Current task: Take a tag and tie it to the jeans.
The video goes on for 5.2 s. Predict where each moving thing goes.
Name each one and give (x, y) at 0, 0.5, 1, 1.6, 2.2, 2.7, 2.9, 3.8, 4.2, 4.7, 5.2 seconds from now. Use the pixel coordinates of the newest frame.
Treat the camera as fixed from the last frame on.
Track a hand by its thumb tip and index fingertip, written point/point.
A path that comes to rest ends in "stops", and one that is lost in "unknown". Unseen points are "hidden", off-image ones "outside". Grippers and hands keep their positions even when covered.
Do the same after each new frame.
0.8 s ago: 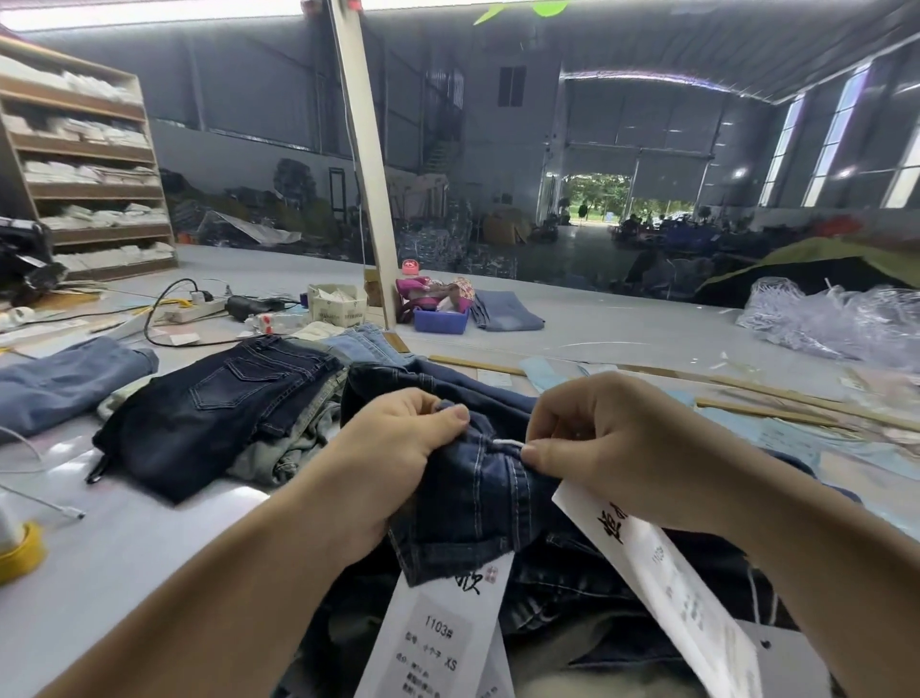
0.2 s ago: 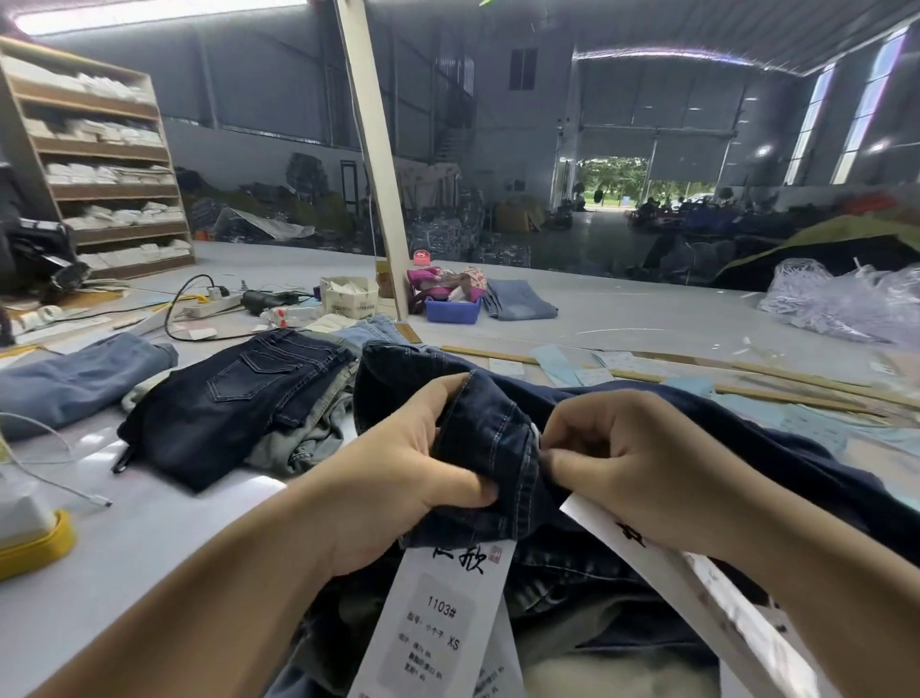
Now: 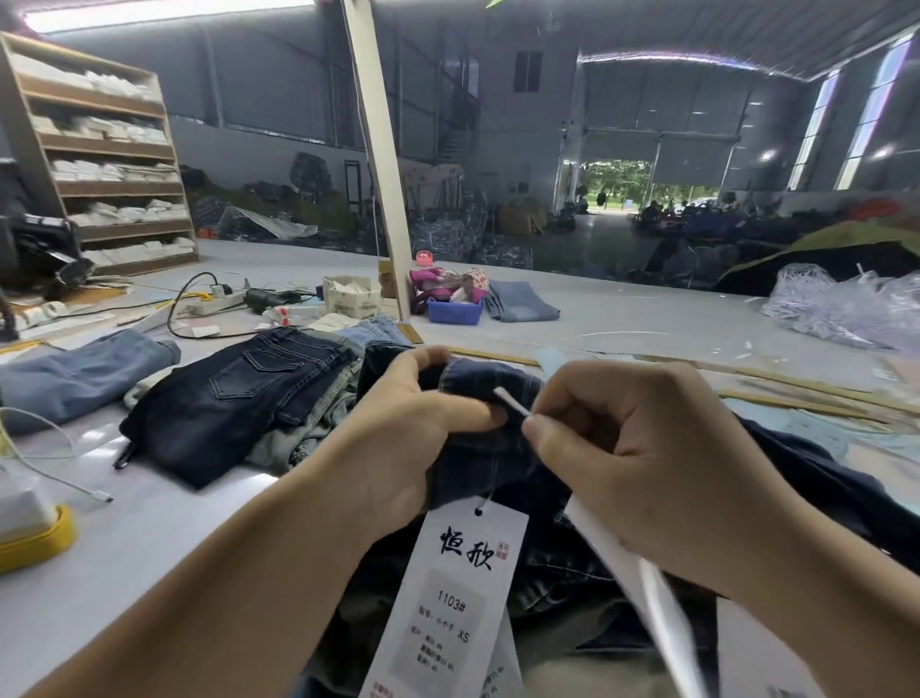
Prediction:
white XL hang tag with string: (647, 597) (629, 573) (608, 564) (595, 589) (599, 601) (608, 604) (612, 602) (547, 562) (568, 594) (563, 586) (573, 579)
dark blue jeans: (503, 439) (514, 410) (523, 395) (512, 416) (499, 430) (503, 430) (508, 435) (658, 511) stops
left hand: (504, 427)/(472, 349) (491, 349)/(503, 359) (501, 384)/(504, 381) (489, 383)/(526, 384) (496, 435)/(514, 429) (492, 421)/(513, 422) (493, 411)/(492, 426) (554, 358)/(572, 350) (607, 429)/(658, 437) (599, 438)/(643, 439) (631, 401)/(628, 434)
right hand: (522, 423)/(534, 449) (526, 429)/(536, 452) (505, 402)/(548, 448) (508, 402)/(541, 436) (501, 411)/(532, 434) (497, 406)/(527, 435) (494, 407)/(519, 437) (574, 430)/(585, 434) (611, 476)/(602, 511) (607, 454)/(601, 457) (640, 448)/(643, 460)

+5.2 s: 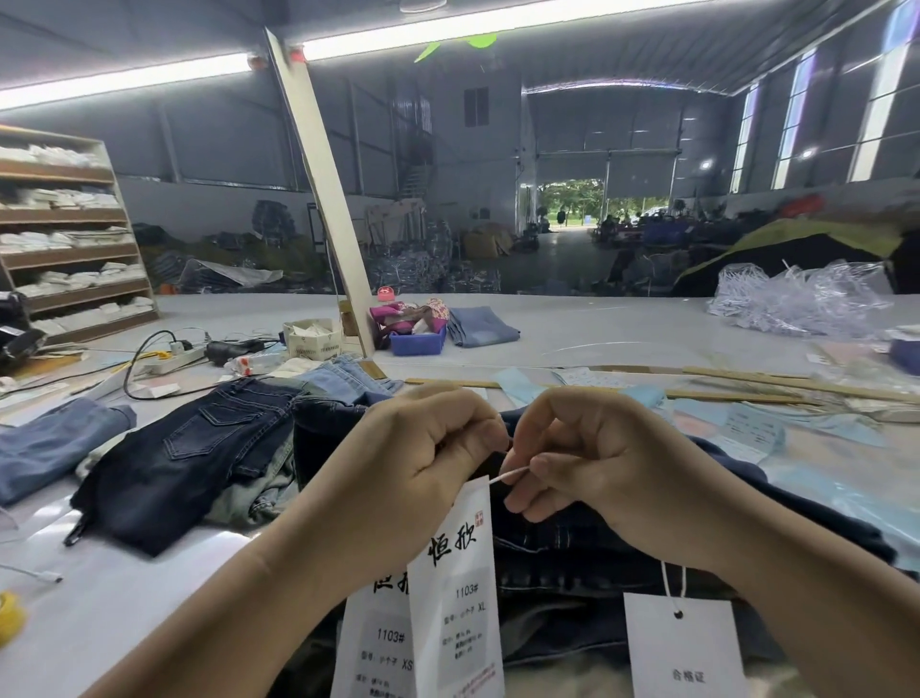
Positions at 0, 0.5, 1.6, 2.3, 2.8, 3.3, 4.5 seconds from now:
white XL hang tag with string: (460, 593) (458, 596) (452, 596) (443, 610) (445, 615) (433, 612) (423, 591)
left hand: (501, 425)/(504, 454) (503, 451)/(494, 476) (489, 456)/(482, 491) (499, 476)/(483, 509) (502, 490)/(485, 520) (492, 548)/(459, 518) (467, 504)/(450, 502)
right hand: (529, 463)/(514, 476) (526, 452)/(518, 448) (522, 468)/(514, 442) (492, 483)/(496, 478) (494, 491)/(496, 487) (471, 512)/(473, 521) unknown

